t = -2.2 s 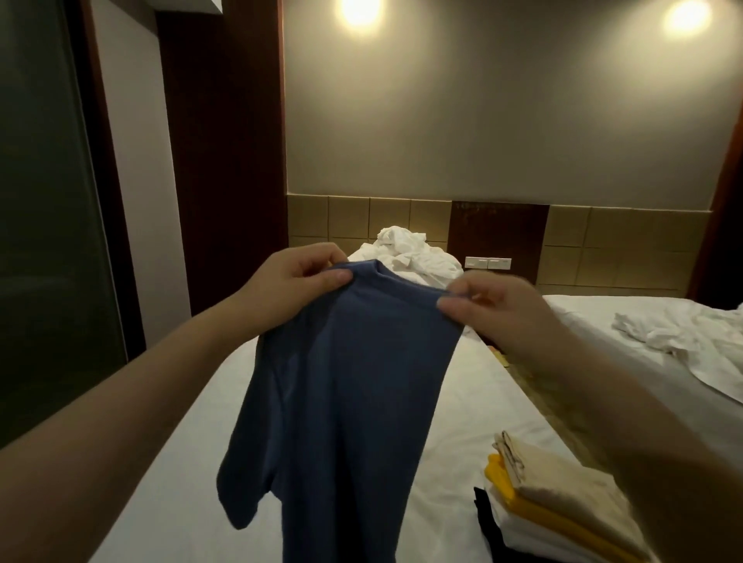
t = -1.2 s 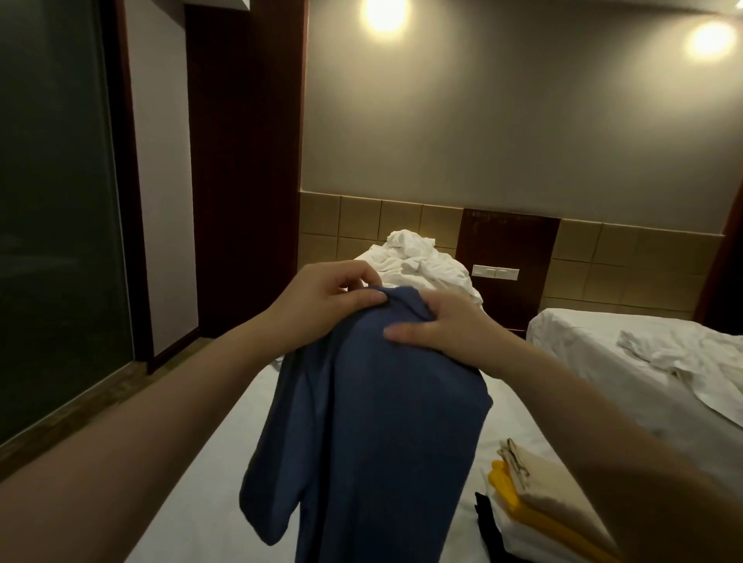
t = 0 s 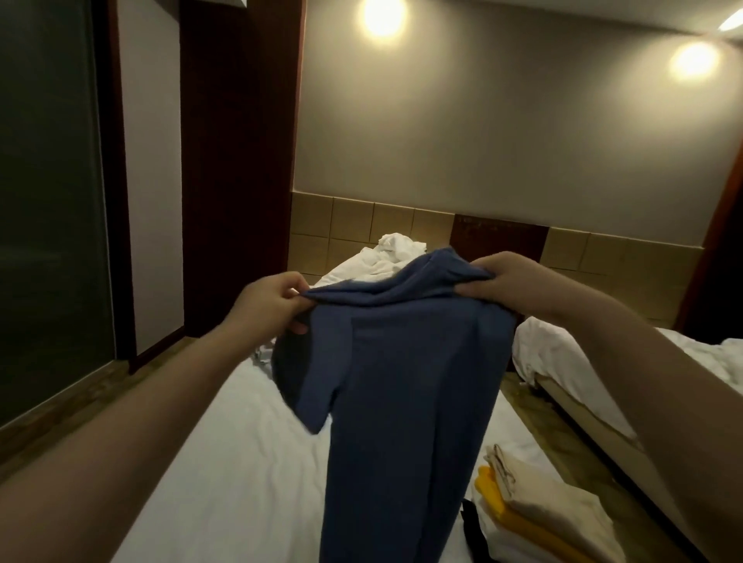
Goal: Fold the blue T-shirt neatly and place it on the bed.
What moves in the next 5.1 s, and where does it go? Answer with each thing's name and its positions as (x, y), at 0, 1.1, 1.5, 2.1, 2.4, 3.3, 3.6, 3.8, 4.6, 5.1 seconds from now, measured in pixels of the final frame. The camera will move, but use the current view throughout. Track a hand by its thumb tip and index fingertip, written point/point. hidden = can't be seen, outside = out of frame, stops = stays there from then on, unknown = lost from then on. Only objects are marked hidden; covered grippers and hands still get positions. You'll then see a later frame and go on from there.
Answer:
blue T-shirt: (401, 400) (400, 260) (402, 277) (385, 375) (398, 326) outside outside outside outside outside
left hand: (316, 291)/(317, 300) (351, 197)/(351, 199) (341, 201)/(340, 208) (341, 252)/(338, 262) (347, 224)/(345, 234) outside outside outside outside outside
right hand: (449, 285)/(452, 295) (437, 192)/(441, 195) (453, 201)/(457, 207) (447, 266)/(448, 270) (449, 225)/(451, 236) outside outside outside outside outside

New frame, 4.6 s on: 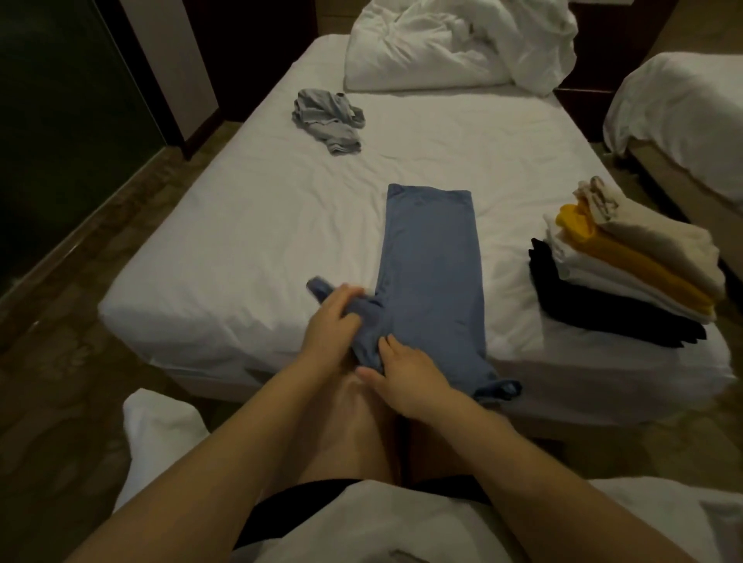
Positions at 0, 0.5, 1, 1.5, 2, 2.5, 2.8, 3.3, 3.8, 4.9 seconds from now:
blue T-shirt: (430, 290) (434, 280) (436, 293) (441, 272) (440, 237) (431, 243) (432, 244) (430, 249) (432, 237) (425, 284)
left hand: (362, 305)/(363, 284) (410, 362)/(412, 319) (381, 382)/(396, 369) (391, 349)/(388, 348) (418, 204)/(419, 210) (398, 180)/(414, 204) (418, 202)/(422, 203) (406, 203)/(415, 212) (390, 269)/(379, 258) (366, 330)/(369, 323)
right hand: (356, 363)/(374, 334) (434, 332)/(434, 345) (455, 422)/(451, 359) (483, 351)/(483, 357) (468, 201)/(475, 212) (449, 200)/(452, 201) (463, 200)/(465, 199) (459, 200)/(474, 204) (469, 283)/(489, 271) (478, 325)/(480, 324)

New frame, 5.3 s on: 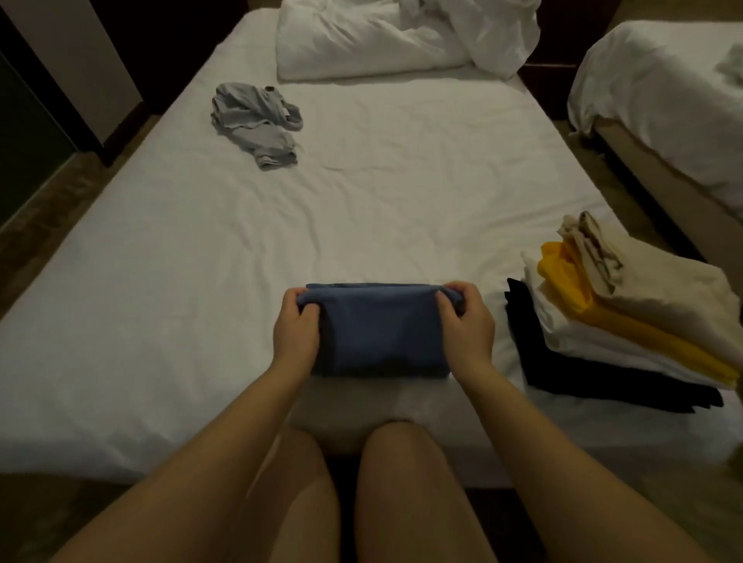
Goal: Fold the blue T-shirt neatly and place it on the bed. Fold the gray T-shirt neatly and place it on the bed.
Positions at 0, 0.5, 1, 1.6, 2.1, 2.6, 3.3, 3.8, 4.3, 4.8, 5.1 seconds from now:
blue T-shirt: (381, 330) (379, 341) (370, 333) (382, 326) (544, 237) (584, 255) (569, 274) (630, 258) stops
left hand: (310, 297)/(318, 294) (323, 270)/(316, 275) (294, 320)/(293, 325) (350, 310)/(334, 273) (632, 263)/(571, 168) (698, 236)/(647, 179) (647, 258)/(597, 216) (552, 224)/(504, 155) (381, 216)/(332, 118) (232, 201)/(203, 158) (252, 171)/(229, 141)
right hand: (440, 292)/(441, 289) (421, 277)/(429, 275) (420, 311)/(437, 292) (428, 303)/(441, 269) outside outside (706, 278)/(721, 256) (637, 179)/(644, 141) (551, 154)/(566, 95) (342, 169)/(359, 138) (296, 143)/(309, 126)

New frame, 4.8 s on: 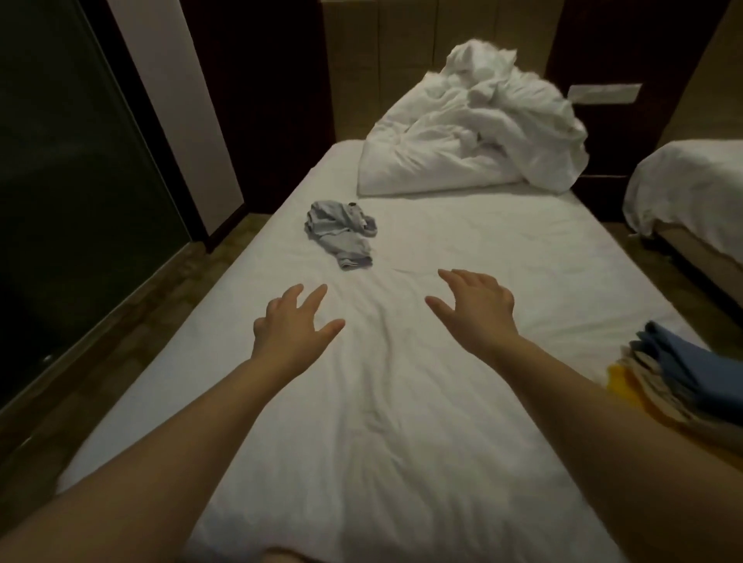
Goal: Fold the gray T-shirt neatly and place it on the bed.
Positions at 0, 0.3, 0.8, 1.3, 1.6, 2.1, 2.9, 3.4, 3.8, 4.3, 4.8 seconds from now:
gray printed T-shirt: (340, 231) (340, 231) (340, 231) (343, 229) (345, 242) (372, 266) (433, 460) (416, 417) (417, 419) (445, 456) outside
left hand: (342, 313)/(322, 278) (345, 279)/(329, 255) (351, 263)/(340, 244) (347, 267)/(343, 270) (356, 300)/(355, 299) (390, 316)/(400, 305) (421, 463)/(422, 472) (403, 354)/(391, 351) (357, 339)/(358, 356) (335, 331)/(333, 343) (399, 393)/(416, 424)
right hand: (429, 291)/(441, 266) (382, 258)/(392, 244) (363, 258)/(376, 243) (370, 258)/(366, 257) (385, 286)/(379, 297) (403, 329)/(401, 335) (490, 446)/(476, 443) (437, 364)/(439, 350) (482, 364)/(478, 362) (535, 292)/(524, 299) (411, 469)/(393, 434)

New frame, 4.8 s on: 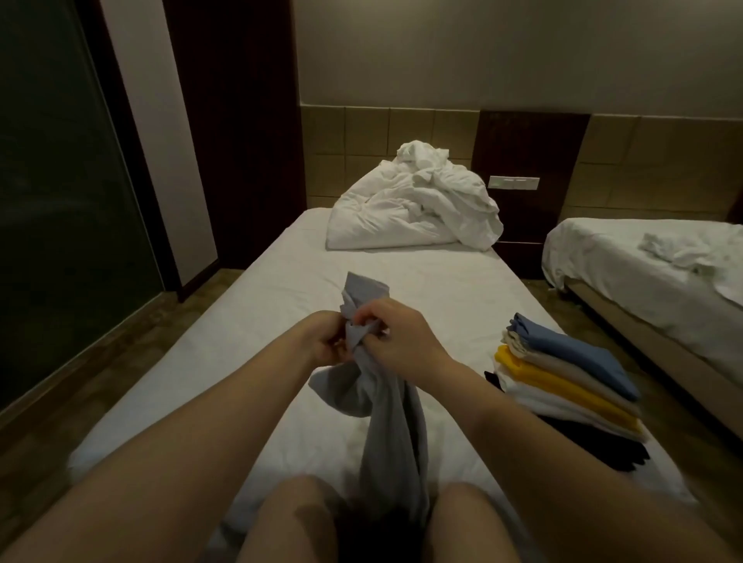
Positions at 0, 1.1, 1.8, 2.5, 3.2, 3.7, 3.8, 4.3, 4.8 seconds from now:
gray printed T-shirt: (385, 406) (367, 375) (362, 382) (358, 394) (351, 397) (357, 397) (359, 404) (357, 365) (368, 384)
left hand: (357, 321)/(365, 330) (338, 239)/(347, 254) (391, 260)/(376, 279) (324, 263)/(318, 271) (291, 266)/(293, 270) (292, 271)/(298, 283) (290, 282)/(294, 295) (259, 204)/(275, 217) (276, 243)/(274, 263)
right hand: (360, 328)/(353, 313) (408, 298)/(409, 302) (389, 299)/(393, 279) (427, 333)/(425, 353) (442, 307)/(443, 310) (456, 267)/(452, 277) (455, 266)/(451, 274) (472, 203)/(466, 214) (467, 251)/(469, 263)

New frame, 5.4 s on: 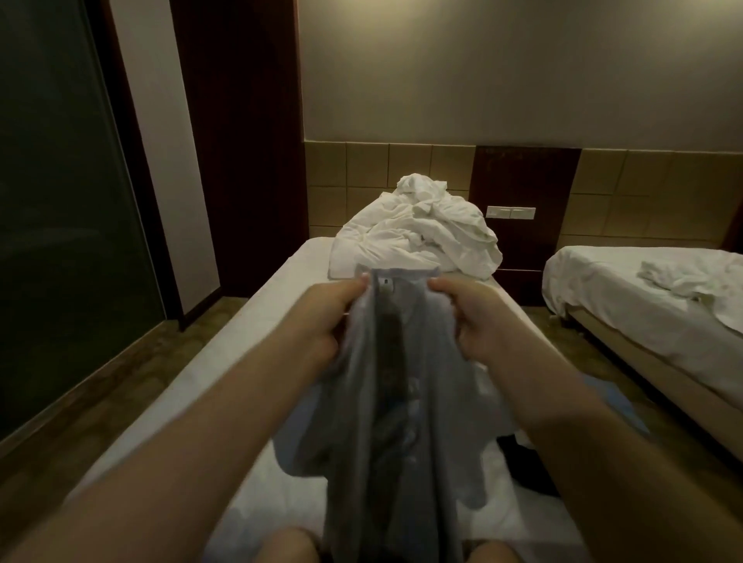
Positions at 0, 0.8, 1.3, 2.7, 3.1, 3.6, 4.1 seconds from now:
gray printed T-shirt: (392, 418) (381, 482) (365, 488) (420, 378) (423, 369) (401, 262) (402, 181)
left hand: (375, 278)/(383, 294) (383, 323)/(399, 344) (384, 344)/(394, 348) (335, 272)/(342, 275) (323, 267)/(340, 254) (342, 179)/(351, 181) (345, 157)/(348, 166)
right hand: (421, 284)/(421, 292) (388, 338)/(369, 363) (377, 340)/(374, 301) (461, 253)/(457, 253) (504, 283)/(475, 270) (445, 151)/(447, 150) (451, 138)/(450, 139)

